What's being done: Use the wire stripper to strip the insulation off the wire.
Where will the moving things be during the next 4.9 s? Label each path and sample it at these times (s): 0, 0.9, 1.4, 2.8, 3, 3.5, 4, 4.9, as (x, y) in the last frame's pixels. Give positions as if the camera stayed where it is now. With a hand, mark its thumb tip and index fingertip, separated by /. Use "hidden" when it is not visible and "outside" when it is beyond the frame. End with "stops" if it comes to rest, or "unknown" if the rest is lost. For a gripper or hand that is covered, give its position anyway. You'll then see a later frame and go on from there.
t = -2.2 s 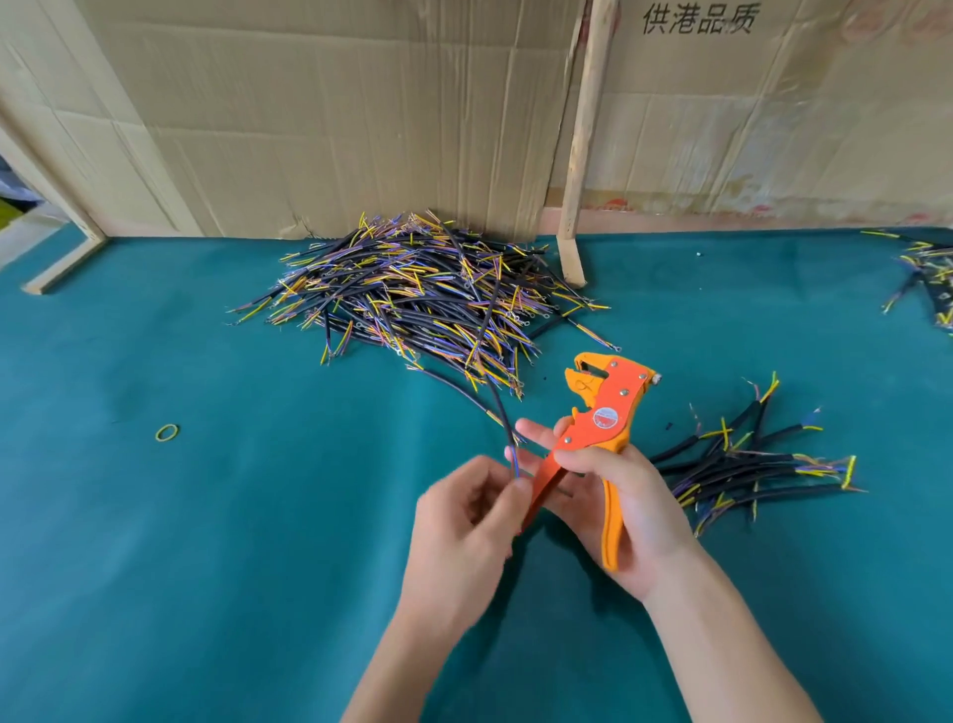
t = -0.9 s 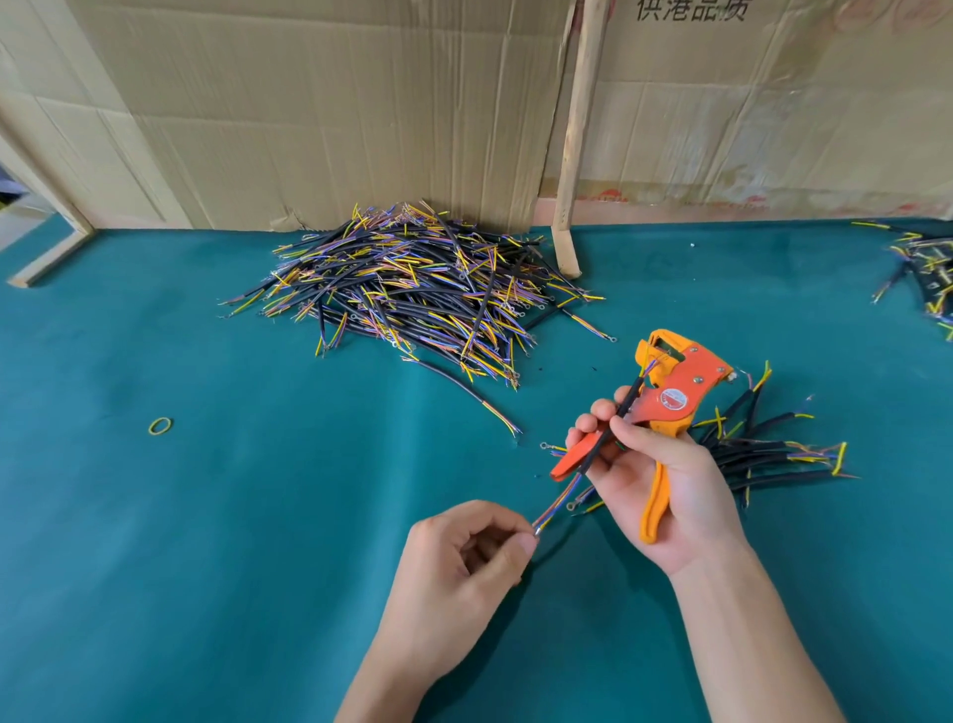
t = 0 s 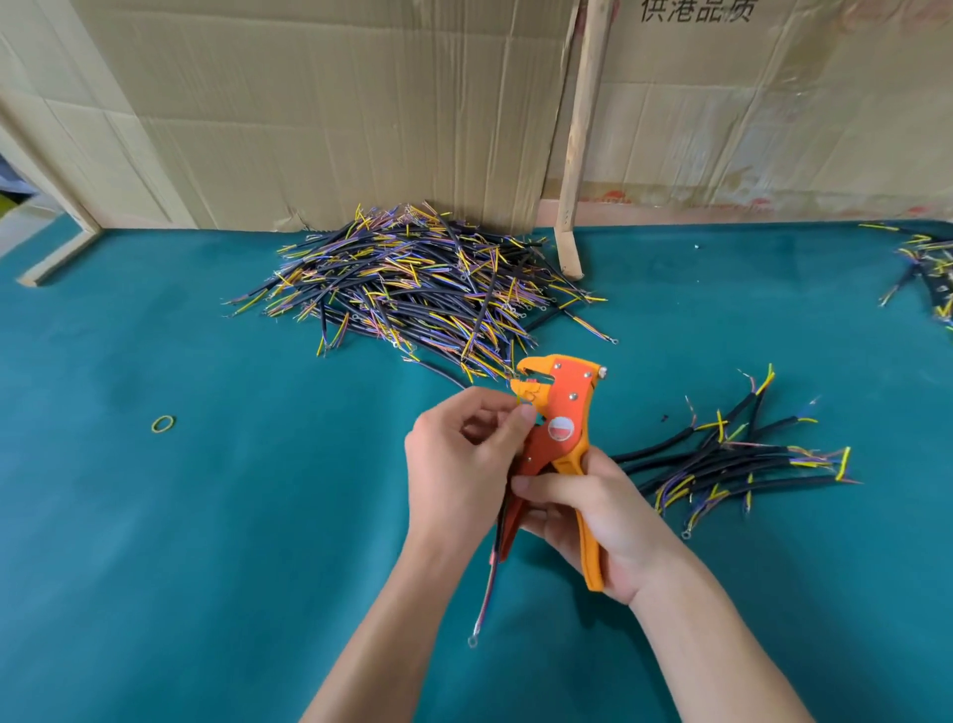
orange wire stripper: (560, 435) (614, 417) (630, 416) (561, 495) (567, 495) (567, 498) (567, 499) (573, 503)
black wire with coloured ends: (496, 549) (526, 460) (503, 458) (462, 456) (465, 461) stops
left hand: (529, 410)/(526, 421) (516, 438)/(522, 465) (526, 453)/(532, 461) (492, 444)/(503, 436) (499, 449)/(507, 442) (499, 450)/(502, 445) (496, 449)/(503, 446) (502, 453)/(495, 460)
right hand: (508, 488)/(498, 452) (562, 448)/(561, 425) (574, 442)/(577, 417) (517, 546)/(498, 522) (522, 544)/(501, 525) (523, 542)/(504, 529) (518, 540)/(508, 532) (504, 556)/(526, 545)

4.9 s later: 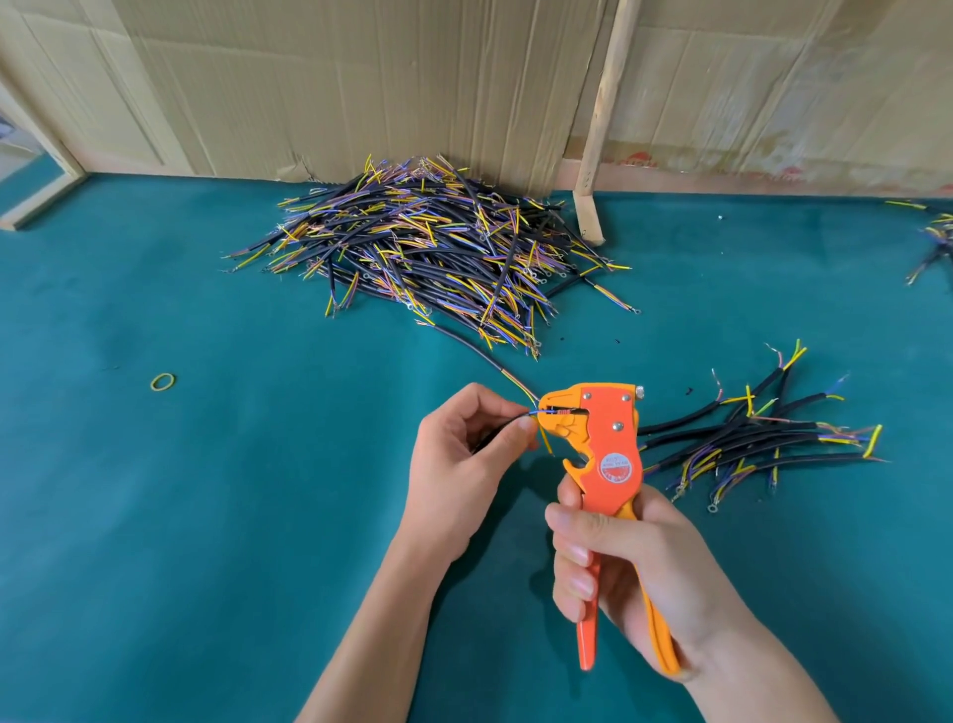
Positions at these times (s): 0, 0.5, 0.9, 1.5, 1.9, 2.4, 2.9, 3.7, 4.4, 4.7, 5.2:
orange wire stripper: (614, 474) (630, 467) (653, 387) (649, 402) (666, 403) (736, 397) (677, 398) (647, 406) (667, 402) (662, 405) (658, 407)
black wire with coloured ends: (496, 431) (525, 414) (552, 421) (600, 442) (568, 405) (584, 406) (626, 420) (601, 421) (617, 416) (624, 420) (616, 420)
left hand: (532, 421)/(524, 428) (518, 421)/(526, 421) (528, 428)/(538, 432) (538, 444)/(551, 452) (513, 413)/(525, 418) (517, 415)/(528, 417) (532, 426)/(543, 430) (529, 426)/(540, 433) stops
right hand: (541, 526)/(561, 516) (575, 539)/(563, 501) (617, 421)/(595, 396) (613, 446)/(589, 424) (626, 443)/(607, 426) (692, 407)/(679, 391) (630, 426)/(614, 403) (598, 429)/(588, 420) (618, 425)/(606, 413) (615, 427)/(600, 418) (609, 428)/(599, 422)

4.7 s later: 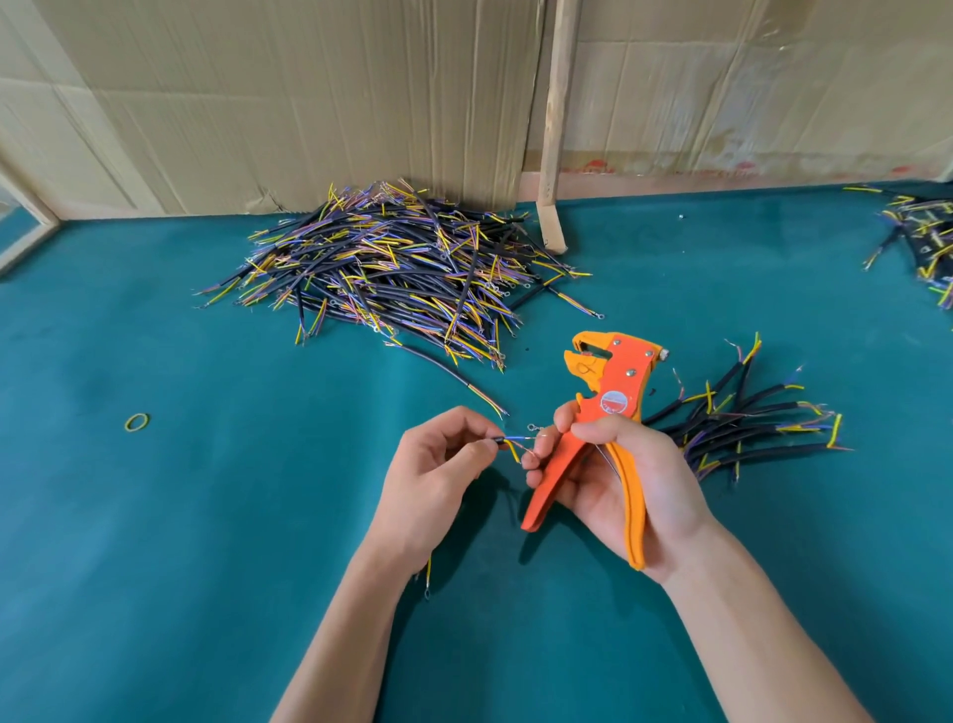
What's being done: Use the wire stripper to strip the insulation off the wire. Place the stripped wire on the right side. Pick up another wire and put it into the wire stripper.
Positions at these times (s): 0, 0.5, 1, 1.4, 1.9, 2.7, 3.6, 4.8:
orange wire stripper: (610, 410) (605, 412) (649, 404) (690, 423) (656, 416) (611, 408) (590, 412) (675, 393)
black wire with coloured ends: (497, 441) (493, 441) (485, 416) (562, 467) stops
black wire with coloured ends: hidden hidden hidden hidden hidden (478, 397) (465, 416) (561, 387)
black wire with coloured ends: hidden hidden hidden hidden hidden (497, 403) (497, 403) (518, 290)
left hand: (493, 441)/(503, 449) (492, 440)/(500, 450) (477, 423)/(492, 421) (601, 393)/(629, 359) (444, 346)/(464, 345) (516, 458)/(549, 451) (448, 478)/(462, 463) (505, 312)/(508, 309)
right hand: (566, 435)/(554, 427) (559, 437)/(552, 431) (608, 417)/(593, 411) (634, 457)/(609, 430) (610, 437)/(592, 429) (579, 447)/(559, 422) (554, 461)/(529, 437) (635, 400)/(605, 389)

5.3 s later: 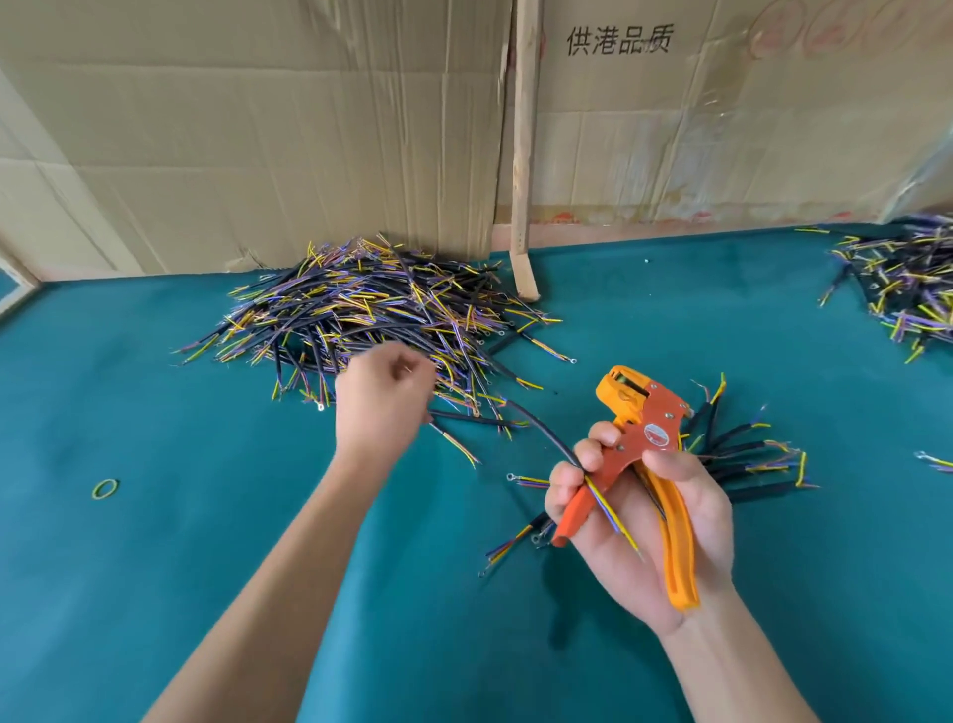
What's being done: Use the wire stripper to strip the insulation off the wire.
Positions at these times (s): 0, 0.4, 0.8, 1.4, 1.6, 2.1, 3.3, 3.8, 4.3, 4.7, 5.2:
orange wire stripper: (652, 441) (641, 444) (569, 447) (567, 451) (594, 441) (620, 435) (570, 448) (573, 447) (573, 445) (576, 443) (599, 436)
black wire with coloured ends: (549, 435) (542, 444) (473, 461) (445, 504) (466, 501) (453, 467) hidden hidden hidden hidden hidden
left hand: (423, 375)/(433, 377) (474, 417)/(477, 413) (450, 430)/(473, 425) (446, 435)/(458, 426) (444, 435)/(442, 433) (407, 426)/(402, 442) (408, 385)/(409, 388) (413, 394)/(413, 399) (429, 374)/(436, 366) (461, 405)/(470, 400) (473, 442)/(485, 440)
right hand: (624, 445)/(597, 438) (623, 448)/(592, 443) (537, 469)/(520, 458) (526, 502)/(521, 479) (551, 485)/(545, 464) (584, 468)/(568, 452) (528, 491)/(518, 468) (530, 487)/(522, 467) (532, 486)/(523, 465) (533, 482)/(525, 461) (552, 464)/(548, 443)

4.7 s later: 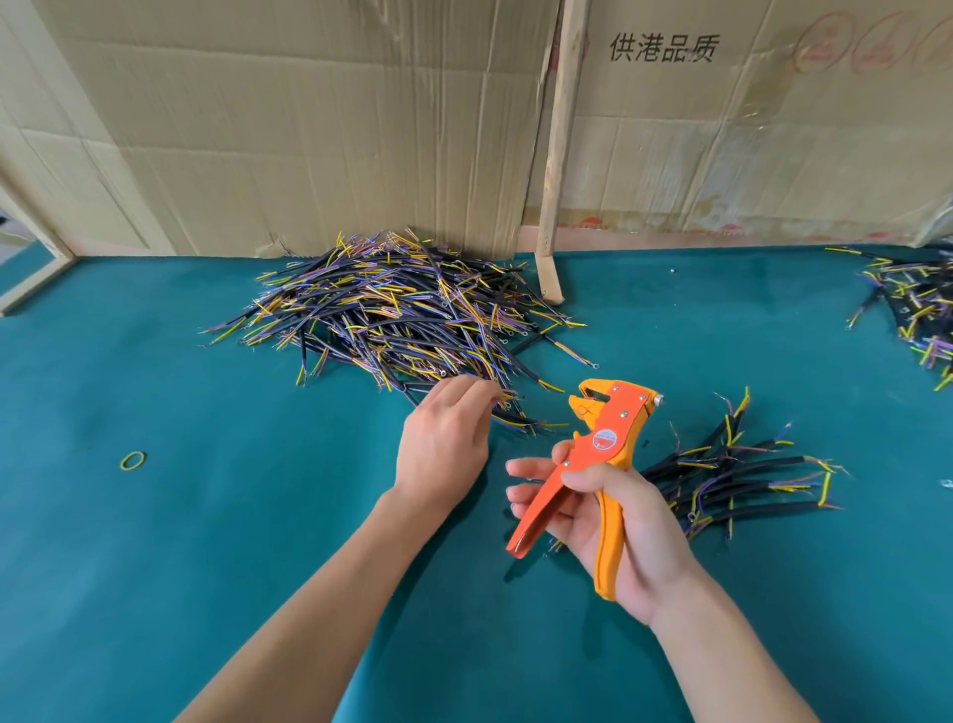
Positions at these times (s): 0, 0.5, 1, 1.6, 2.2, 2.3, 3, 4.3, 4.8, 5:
orange wire stripper: (602, 447) (624, 441) (629, 443) (624, 444) (597, 451) (594, 451) (592, 451) (595, 449) (633, 445) (590, 444)
black wire with coloured ends: hidden (451, 408) (466, 417) (458, 419) (448, 437) (446, 437) (447, 439) (440, 432) (464, 427) (452, 433)
black wire with coloured ends: hidden hidden hidden hidden hidden hidden hidden (410, 396) (387, 404) (373, 418)
left hand: (483, 402)/(492, 398) (494, 440)/(506, 438) (456, 434)/(456, 400) (425, 396)/(425, 408) (418, 397)/(416, 394) (418, 398)/(414, 392) (413, 373)/(409, 373) (366, 401)/(367, 401) (341, 411)/(339, 413) (345, 370)/(348, 369)
right hand: (557, 482)/(548, 461) (575, 466)/(571, 445) (584, 461)/(573, 445) (593, 457)/(572, 454) (559, 473)/(547, 464) (556, 473)/(546, 465) (554, 472)/(541, 464) (551, 472)/(548, 466) (577, 461)/(581, 448) (544, 479)/(534, 453)

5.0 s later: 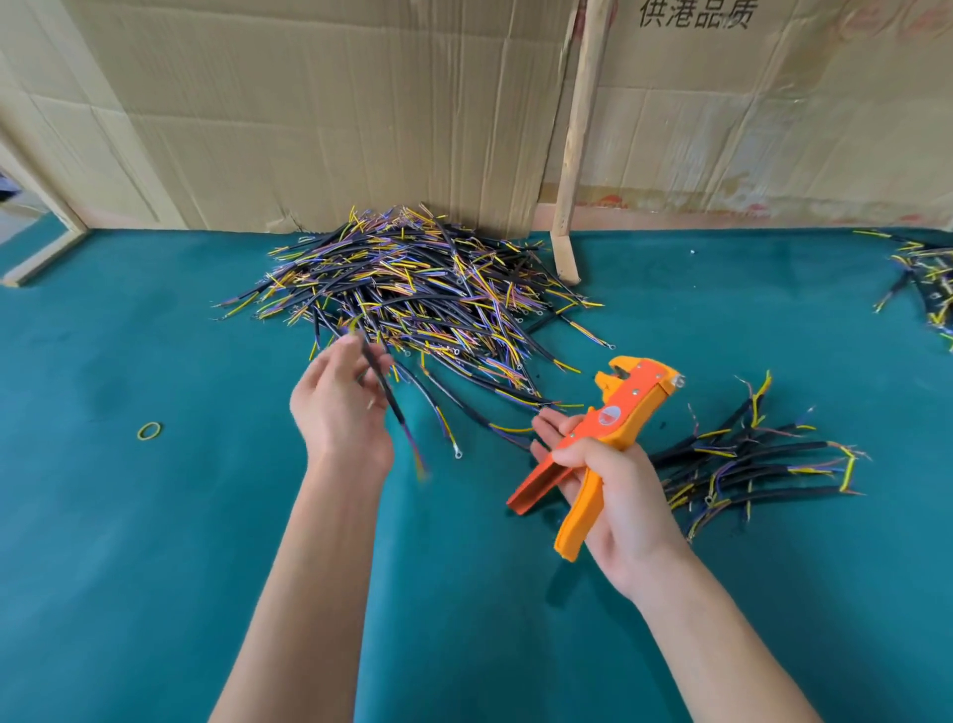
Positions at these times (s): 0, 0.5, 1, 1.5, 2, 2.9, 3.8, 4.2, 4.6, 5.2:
orange wire stripper: (608, 423) (633, 424) (629, 427) (611, 446) (622, 437) (623, 438) (631, 436) (627, 435) (620, 441) (557, 466)
black wire with coloured ends: (468, 410) (441, 399) stops
black wire with coloured ends: (387, 394) (513, 436) (518, 435) (512, 429) (527, 437) (525, 450) (507, 460) (514, 451) (486, 429) (474, 422)
left hand: (360, 344)/(363, 344) (514, 437)/(528, 435) (519, 432)/(531, 434) (516, 429)/(525, 429) (525, 445)/(532, 442) (526, 456)/(532, 457) (538, 465)/(533, 470) (512, 453)/(515, 478) (489, 433)/(504, 446) (467, 427)/(483, 434)
right hand: (560, 457)/(550, 432) (579, 455)/(580, 431) (577, 458)/(577, 439) (561, 470)/(558, 461) (569, 462)/(566, 454) (574, 454)/(573, 457) (584, 449)/(573, 449) (581, 453)/(571, 451) (575, 437)/(552, 435) (528, 485)/(495, 461)

